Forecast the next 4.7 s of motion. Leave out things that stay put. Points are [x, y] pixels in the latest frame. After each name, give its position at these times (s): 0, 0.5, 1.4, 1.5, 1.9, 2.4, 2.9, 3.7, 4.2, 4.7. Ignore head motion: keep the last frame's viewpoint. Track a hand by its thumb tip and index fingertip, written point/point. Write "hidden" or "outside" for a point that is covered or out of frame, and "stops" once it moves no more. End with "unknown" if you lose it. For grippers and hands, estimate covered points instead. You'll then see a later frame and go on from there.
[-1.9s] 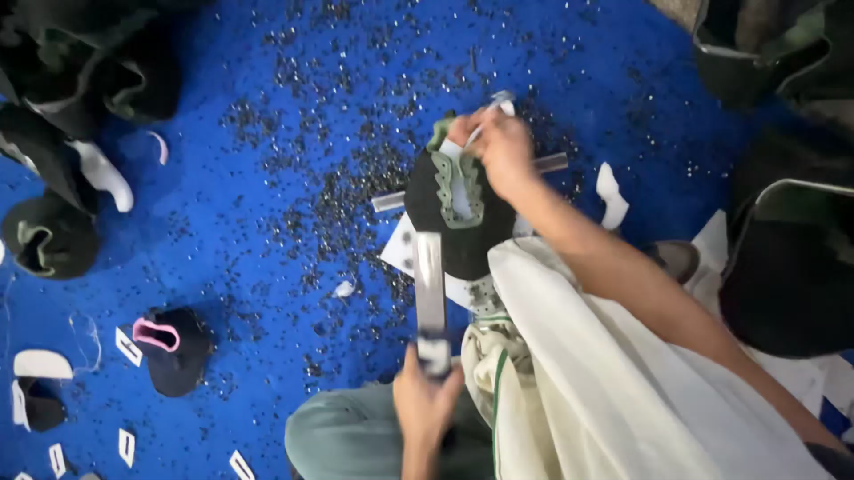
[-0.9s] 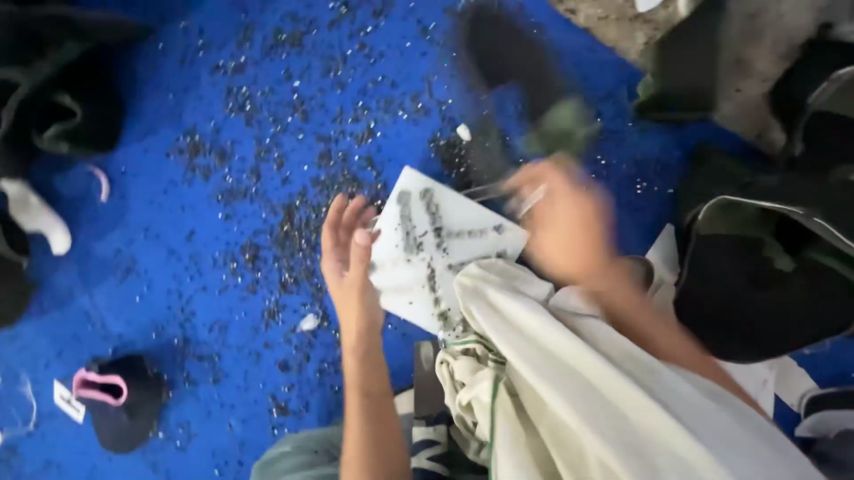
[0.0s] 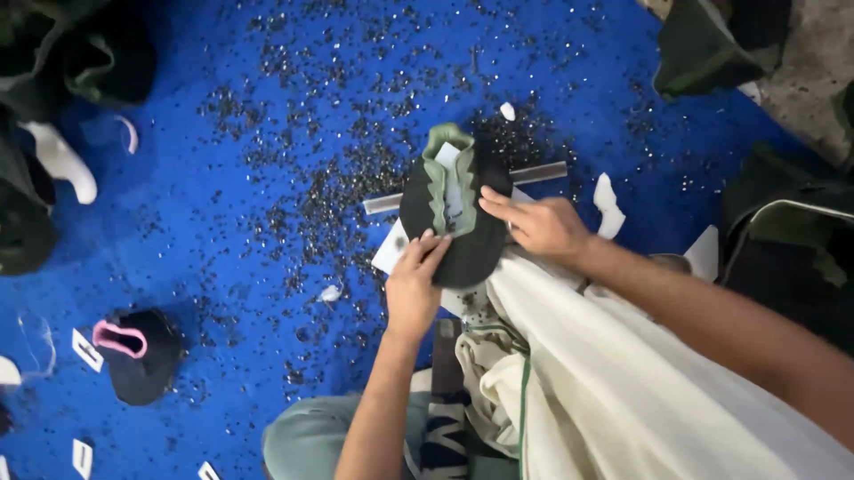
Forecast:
metal hole punch: [527, 192] [501, 197] [488, 176] [478, 189] [469, 195] [469, 232] [477, 183] [478, 166] [483, 148] [478, 140]
flat metal striking bar with wrapped handle: [447, 380] [447, 380] [447, 380] [446, 371] [445, 371] [356, 475] [354, 326] [379, 469] [299, 448] [384, 280]
left hand: [424, 272]/[448, 238] [460, 285]/[451, 260] [446, 325]/[409, 282] [458, 399]/[415, 346] [468, 418]/[430, 371] [450, 390]/[398, 370] [445, 380]/[397, 371] [445, 407]/[400, 390] [459, 347]/[417, 344] [452, 333]/[418, 333]
right hand: [511, 218]/[482, 204] [499, 199]/[487, 188] [480, 190]/[474, 188] [473, 199]/[472, 202] [471, 204]/[465, 209] [466, 231]/[449, 221] [473, 186]/[465, 189] [475, 179]/[469, 182] [475, 145]/[471, 152] [476, 127]/[470, 137]

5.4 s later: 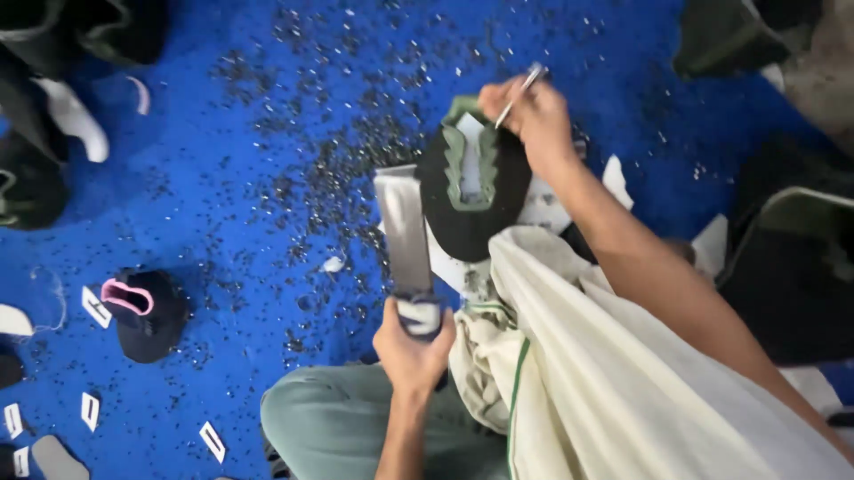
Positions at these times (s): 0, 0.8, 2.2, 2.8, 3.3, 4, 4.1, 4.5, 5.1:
metal hole punch: [518, 96] [452, 147] [442, 146] [437, 135] [565, 110] [507, 221] [508, 196] hidden hidden
flat metal striking bar with wrapped handle: [407, 247] [369, 268] [386, 299] [371, 313] [453, 350] stops
black shoe upper with green trim: [743, 36] [743, 36] [743, 36] [743, 36] [743, 36] [421, 127] [445, 187] [448, 43] [459, 172]
left hand: [450, 302]/[421, 295] [438, 324]/[402, 326] [446, 271]/[414, 255] [436, 247]/[395, 233] [413, 291]/[377, 265] [412, 137]/[385, 115] [411, 201]/[406, 192] [390, 59]/[387, 28] [469, 270]/[477, 238]
right hand: [503, 88]/[491, 99] [443, 148]/[443, 157] [442, 145]/[430, 139] [436, 141]/[427, 130] [561, 118]/[546, 111] [513, 225]/[496, 208] [494, 216]/[495, 197] [482, 50]/[487, 26] [507, 230]/[484, 193]

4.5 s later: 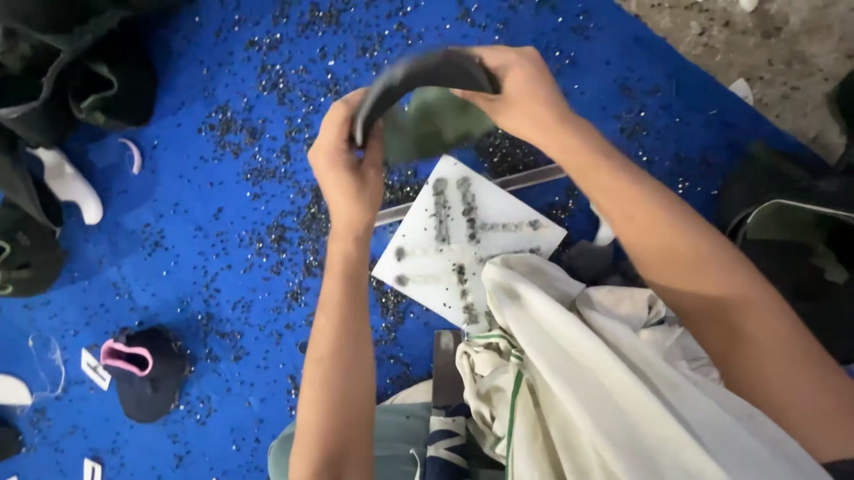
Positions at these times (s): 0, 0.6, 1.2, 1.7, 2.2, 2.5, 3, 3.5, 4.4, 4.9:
metal hole punch: hidden hidden [580, 195] [466, 201] [466, 222] [461, 241] [473, 181] [474, 170] [469, 165] [467, 162]
flat metal striking bar with wrapped handle: [448, 393] [448, 393] [448, 393] [442, 381] [386, 356] [444, 302] outside [359, 302] [452, 248] [383, 457]
black shoe upper with green trim: [427, 104] [447, 215] [461, 219] [453, 230] stops
white square cutting board: [463, 247] [463, 247] [469, 260] [454, 276] stops
thin metal strip: [470, 195] [470, 195] [472, 206] stops
left hand: [374, 120]/[370, 94] [465, 308]/[471, 276] [417, 231]/[403, 223] [479, 446]/[425, 387] [453, 470]/[388, 388] [470, 345]/[435, 323] [446, 459]/[361, 442] [442, 364]/[402, 347] [470, 305]/[441, 297] [447, 337]/[416, 333]
right hand: [462, 102]/[465, 81] [499, 266]/[475, 232] [575, 199]/[567, 184] [461, 214]/[454, 213] [466, 226]/[447, 218] [464, 242]/[447, 230] [467, 196]/[462, 198] [468, 168]/[460, 177] [458, 177]/[452, 169] [459, 168]/[449, 164]

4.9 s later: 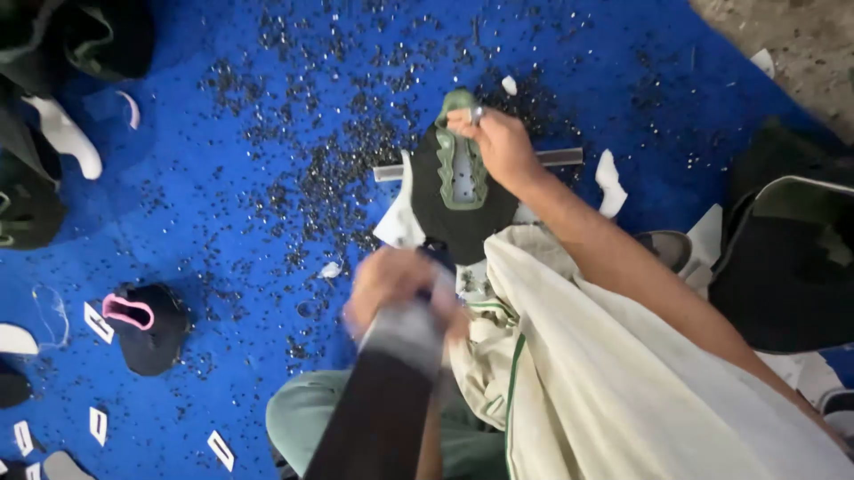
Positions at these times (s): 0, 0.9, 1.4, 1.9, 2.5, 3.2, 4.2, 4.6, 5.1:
metal hole punch: [475, 117] [438, 200] [447, 171] [442, 137] [442, 136] [441, 141] hidden hidden [520, 43]
flat metal striking bar with wrapped handle: [380, 400] [423, 281] [391, 356] [367, 438] [373, 410] [365, 364] [444, 348] stops
black shoe upper with green trim: [462, 184] [462, 184] [462, 184] [462, 184] [462, 184] [462, 184] outside hidden hidden
black shoe upper with green trim: [787, 264] [787, 264] [787, 264] [787, 264] [787, 264] [787, 264] [787, 264] [429, 169] [464, 68]
left hand: [449, 291]/[417, 285] [452, 306]/[421, 289] [452, 311]/[411, 305] [427, 366]/[386, 367] [439, 303]/[399, 295] [429, 273]/[406, 267] unknown
right hand: [467, 123]/[456, 119] [442, 198]/[423, 188] [442, 181]/[427, 173] [437, 154]/[429, 154] [441, 140]/[435, 145] [436, 145]/[428, 138] outside [558, 184]/[530, 167] [509, 77]/[485, 41]

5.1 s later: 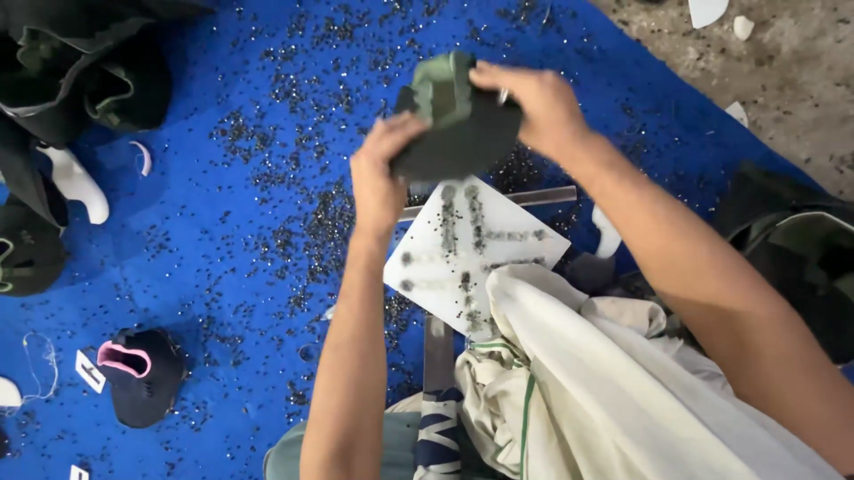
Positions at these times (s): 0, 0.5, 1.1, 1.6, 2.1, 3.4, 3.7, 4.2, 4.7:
metal hole punch: [503, 96] [481, 155] [460, 211] [467, 244] [466, 194] [457, 185] [468, 163] [497, 137] [431, 207]
flat metal striking bar with wrapped handle: [439, 387] [439, 387] [425, 392] [393, 464] [360, 477] [395, 373] [378, 284] [406, 289] outside
black shoe upper with green trim: [454, 120] [453, 217] [454, 228] stops
left hand: [405, 166]/[424, 133] [469, 319]/[463, 273] [449, 440]/[405, 391] [448, 389]/[418, 372] [449, 406]/[394, 393] [455, 332]/[426, 322] [445, 340]/[408, 335] [447, 340]/[418, 337] [426, 446]/[376, 441]
right hand: [494, 125]/[471, 95] [499, 263]/[483, 233] [456, 225]/[455, 226] [463, 245]/[448, 236] [457, 208]/[455, 211] [452, 191]/[449, 192] [463, 153]/[458, 159] [481, 145]/[476, 154] [428, 217]/[426, 221]

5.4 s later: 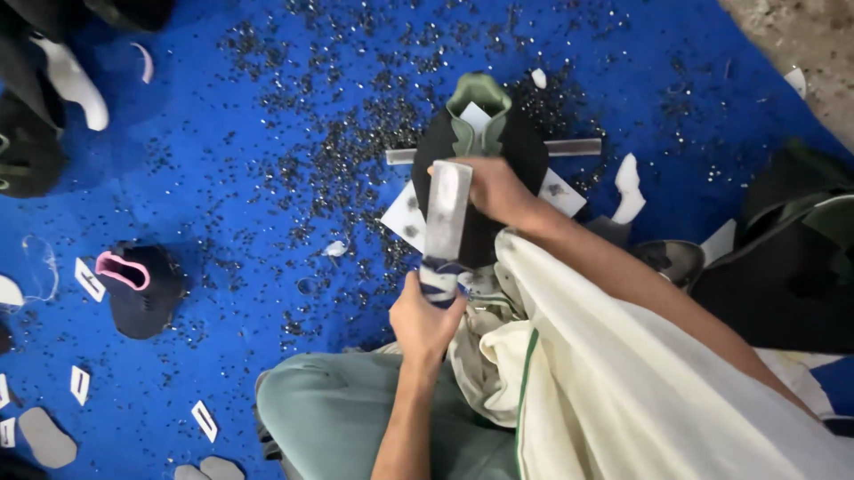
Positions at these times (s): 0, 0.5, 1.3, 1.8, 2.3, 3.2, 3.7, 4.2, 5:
metal hole punch: hidden hidden [468, 111] [574, 100] [790, 247] hidden hidden hidden hidden
flat metal striking bar with wrapped handle: [444, 229] [440, 216] [341, 419] [457, 337] [461, 346] stops
black shoe upper with green trim: [480, 167] [480, 167] [480, 167] [480, 167] [533, 37] hidden hidden hidden hidden
black shoe upper with green trim: [785, 273] [785, 273] [785, 273] [785, 273] [785, 273] [780, 236] [438, 175] [467, 75] [480, 180]
white square cutting board: [478, 216] [478, 216] [478, 216] [478, 216] [478, 216] [453, 211] [488, 214] stops
left hand: [462, 292]/[432, 279] [456, 279]/[429, 271] [451, 337]/[397, 326] [456, 377]/[425, 352] [469, 59]/[453, 39] [423, 277]/[432, 270] [434, 199]/[404, 169] [416, 118]/[428, 90] [442, 227]/[414, 201]
right hand: [450, 169]/[442, 167] [452, 156]/[441, 152] [461, 106]/[455, 115] [574, 82]/[551, 94] [783, 230]/[766, 217] outside [496, 261]/[489, 219] [524, 80]/[494, 37] [585, 194]/[579, 164]

